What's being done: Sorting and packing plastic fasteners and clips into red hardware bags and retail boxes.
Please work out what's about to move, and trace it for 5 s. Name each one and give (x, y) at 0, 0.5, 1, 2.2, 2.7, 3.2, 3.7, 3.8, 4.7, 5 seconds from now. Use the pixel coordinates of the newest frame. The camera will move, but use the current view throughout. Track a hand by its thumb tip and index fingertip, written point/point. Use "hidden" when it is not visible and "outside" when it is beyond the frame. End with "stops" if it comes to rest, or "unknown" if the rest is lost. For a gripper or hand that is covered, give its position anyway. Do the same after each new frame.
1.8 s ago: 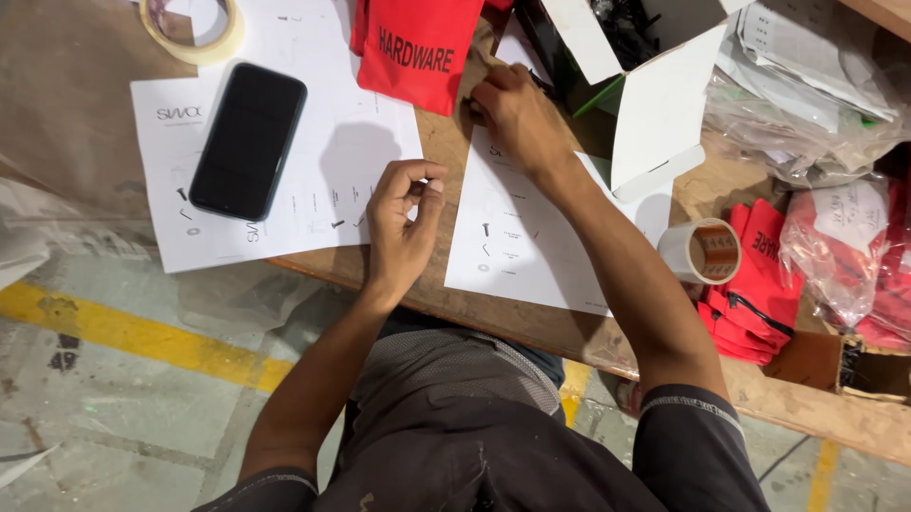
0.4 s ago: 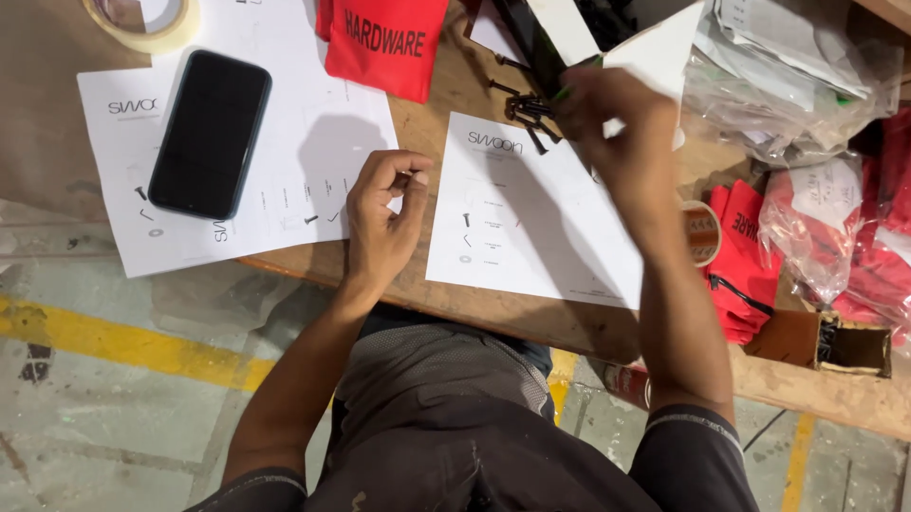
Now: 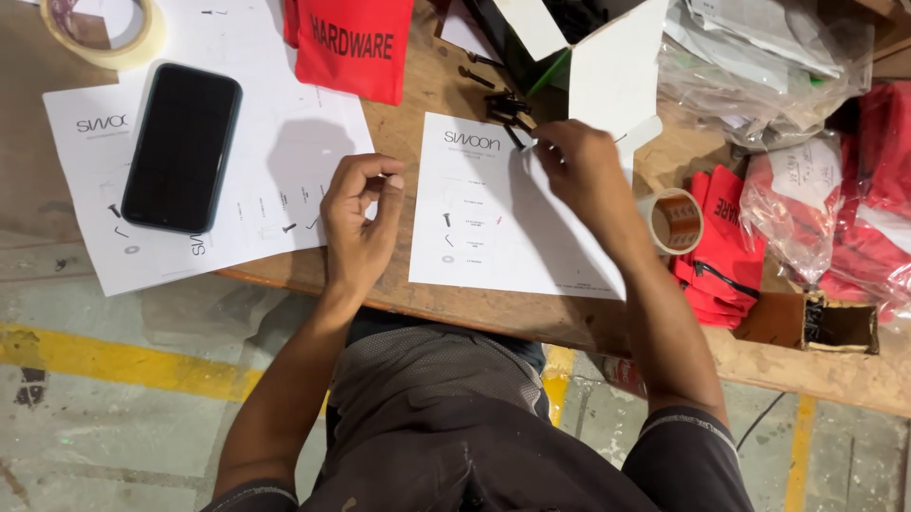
bunch of black screws: (505, 107) (505, 107) (449, 195) (453, 194) (452, 184) (454, 187) (453, 187) (453, 187) (460, 179) (459, 180)
left hand: (398, 181)/(400, 170) (427, 176)/(469, 155) (406, 176)/(454, 168) (404, 179)/(459, 158) stops
right hand: (538, 151)/(534, 130) (509, 176)/(513, 163) (531, 145)/(536, 150) (507, 124)/(512, 116) (484, 187)/(483, 189) (507, 117)/(508, 106) (501, 117)/(508, 109) (501, 118)/(507, 109) (521, 137)/(516, 141) (517, 111)/(508, 78)

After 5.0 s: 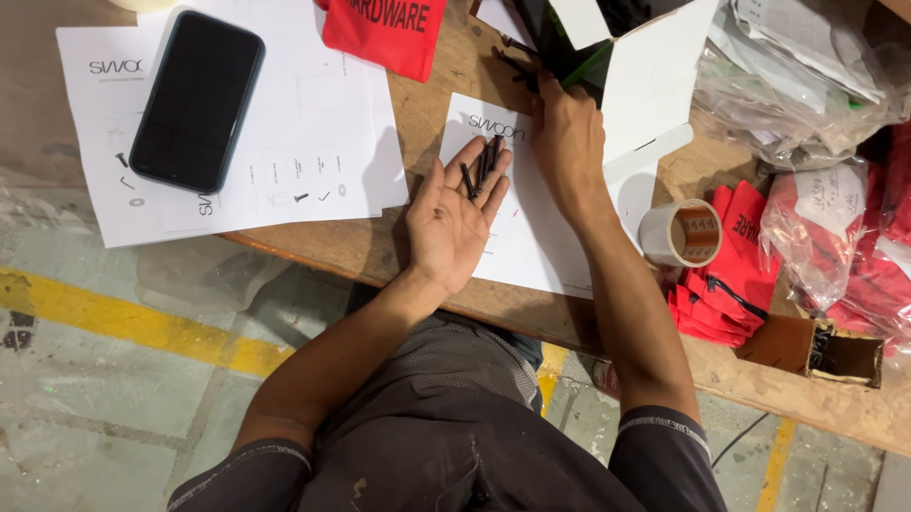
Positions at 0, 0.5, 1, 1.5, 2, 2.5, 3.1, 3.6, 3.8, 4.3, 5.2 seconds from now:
right hand: (550, 99)/(546, 63) (539, 95)/(538, 81) (544, 97)/(539, 83) (483, 114)/(502, 116) (495, 111)/(508, 110) (498, 155)/(501, 159) (557, 104)/(560, 111) (485, 200)/(487, 199) (482, 199)/(486, 191) (541, 101)/(536, 76) (515, 140)/(509, 143)

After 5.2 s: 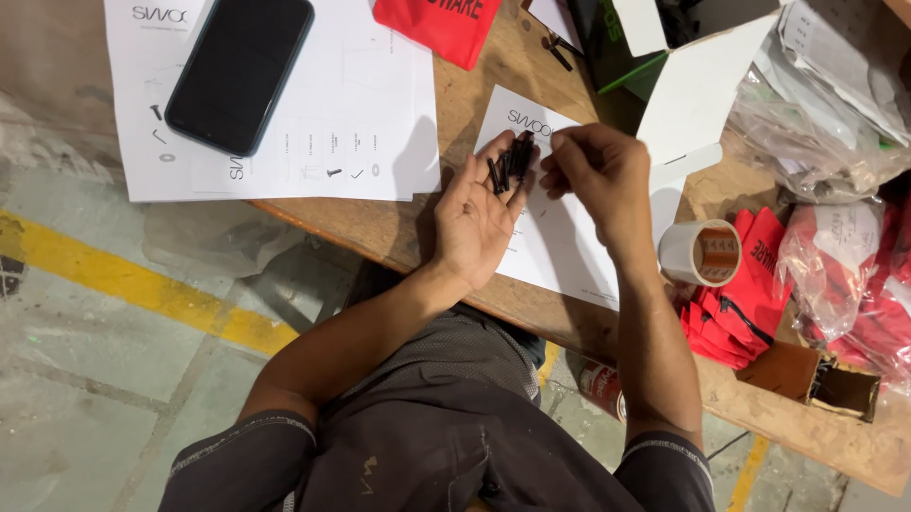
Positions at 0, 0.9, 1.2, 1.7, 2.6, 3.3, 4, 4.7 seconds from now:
right hand: (556, 140)/(547, 143) (512, 188)/(513, 180) (569, 91)/(566, 64) (624, 38)/(626, 39) (517, 209)/(535, 125) (516, 203)/(527, 146) stops

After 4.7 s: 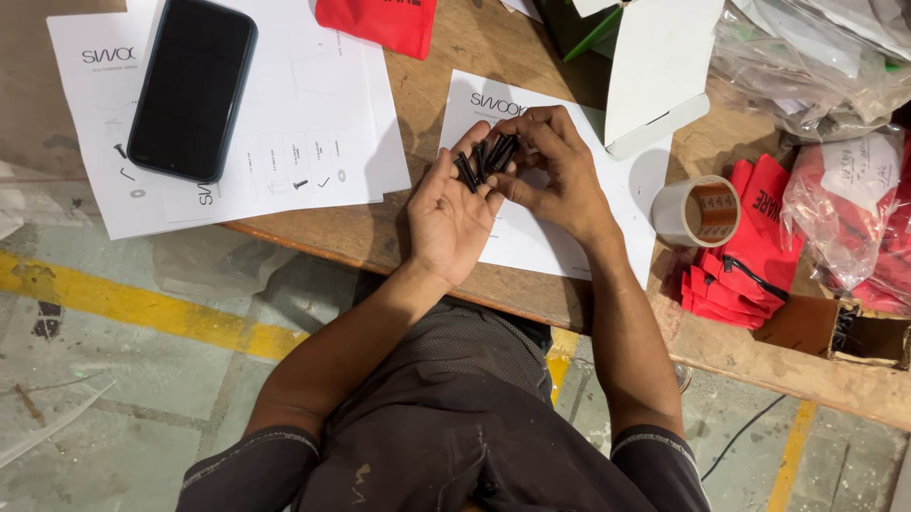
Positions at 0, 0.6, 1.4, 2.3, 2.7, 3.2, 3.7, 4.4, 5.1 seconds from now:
bunch of black screws: (485, 159) (487, 156) hidden (562, 187) (574, 184) (550, 173) (537, 158) hidden hidden
red hardware zip pouch: (749, 242) (749, 242) (749, 242) (792, 290) (626, 104) (449, 118) (474, 113) (507, 115) outside
left hand: (441, 150)/(485, 125) (440, 149)/(486, 124) (667, 211)/(668, 161) (808, 254)/(821, 250) (639, 146)/(659, 129) (498, 154)/(514, 96) (527, 165)/(546, 123) (522, 125)/(515, 66) (486, 135)/(482, 91)
right hand: (492, 185)/(498, 128) (490, 185)/(503, 119) (616, 164)/(588, 132) (597, 165)/(574, 150) (618, 170)/(587, 156) (616, 138)/(541, 134) (603, 109)/(527, 121) (659, 51)/(526, 80) (459, 41)/(457, 20)

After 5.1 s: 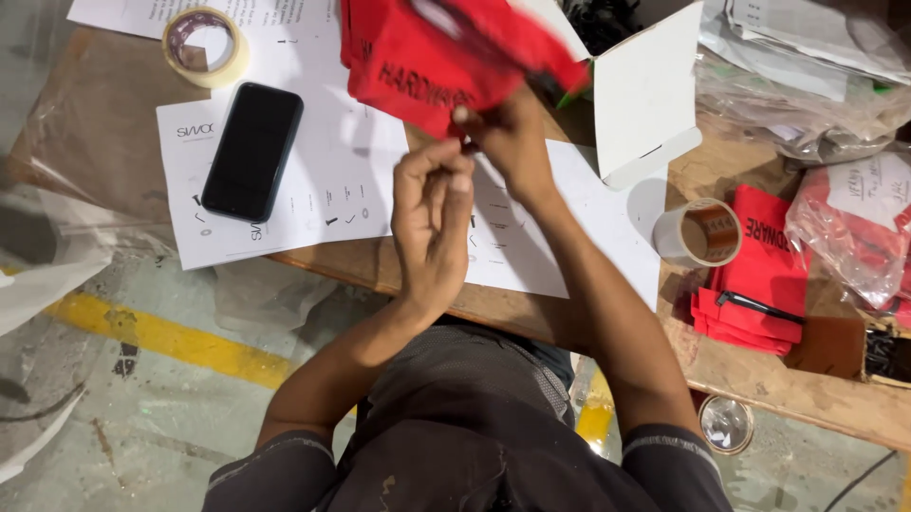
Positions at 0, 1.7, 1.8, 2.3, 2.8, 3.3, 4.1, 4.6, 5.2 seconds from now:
red hardware zip pouch: (453, 60) (409, 66) stops
left hand: (465, 178)/(459, 147) (469, 215)/(471, 207) (473, 214)/(473, 206) (480, 218)/(481, 204) (483, 215)/(482, 204) (482, 214)/(482, 206) stops

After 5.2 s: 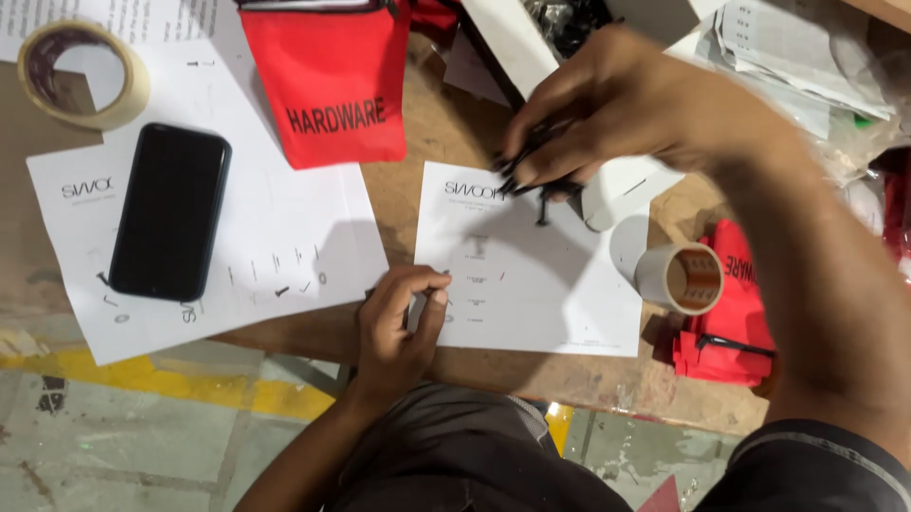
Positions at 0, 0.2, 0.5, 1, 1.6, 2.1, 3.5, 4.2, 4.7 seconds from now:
handful of black screws: (538, 171) (487, 214) (493, 164) (473, 166) stops
few black screws: hidden hidden hidden hidden hidden (480, 212) (435, 287) (437, 284) (440, 282)
left hand: (442, 294)/(443, 283) (439, 297)/(440, 286) (439, 303)/(441, 290) (441, 296)/(442, 285) (437, 292)/(439, 281) (396, 269)/(435, 225) (372, 270)/(432, 239) stops
right hand: (535, 172)/(516, 148) (478, 217)/(467, 200) (488, 163)/(475, 141) (497, 166)/(466, 135) (546, 216)/(530, 198) (494, 231)/(495, 221) (484, 206)/(466, 187) (487, 213)/(483, 193) (466, 254)/(464, 232)

